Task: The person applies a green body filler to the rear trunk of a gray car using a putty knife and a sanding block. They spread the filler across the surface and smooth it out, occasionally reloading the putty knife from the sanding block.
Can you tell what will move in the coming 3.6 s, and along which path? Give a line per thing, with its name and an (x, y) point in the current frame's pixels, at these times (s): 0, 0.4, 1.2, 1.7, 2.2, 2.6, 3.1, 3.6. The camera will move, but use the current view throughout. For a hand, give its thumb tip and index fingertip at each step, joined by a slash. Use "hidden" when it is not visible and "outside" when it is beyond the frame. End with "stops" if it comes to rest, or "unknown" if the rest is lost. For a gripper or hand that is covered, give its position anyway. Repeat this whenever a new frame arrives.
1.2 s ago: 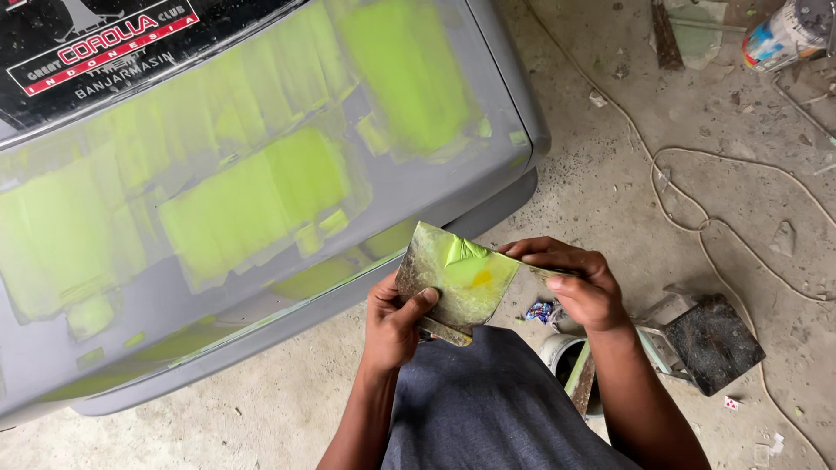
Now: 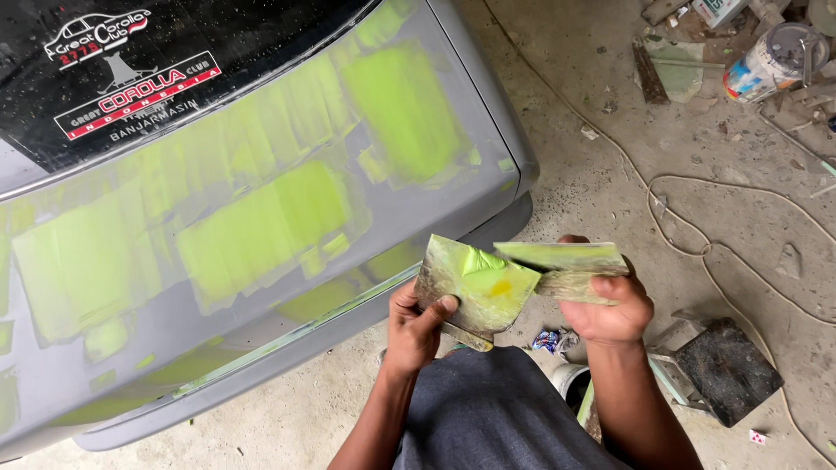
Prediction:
wide metal scraper with a blob of green filler and yellow hardener: (474, 290) (458, 281) (455, 265) (445, 244) (462, 265) (440, 248) (477, 264) (475, 278)
crusted putty knife with a green-smeared edge: (568, 269) (571, 273) (549, 231) (523, 262) (556, 268) (553, 245) (521, 251) (513, 234)
left hand: (455, 297)/(449, 292) (443, 288)/(439, 275) (445, 272)/(440, 265) (427, 253)/(424, 239) (446, 273)/(454, 246) (430, 267)/(427, 255) (484, 304)/(481, 258) (464, 306)/(472, 304)
right hand: (595, 298)/(591, 262) (591, 300)/(575, 257) (527, 264)/(536, 274) (512, 289)/(515, 291) (591, 278)/(564, 229) (567, 257)/(569, 240) (521, 257)/(522, 249) (513, 234)/(506, 216)

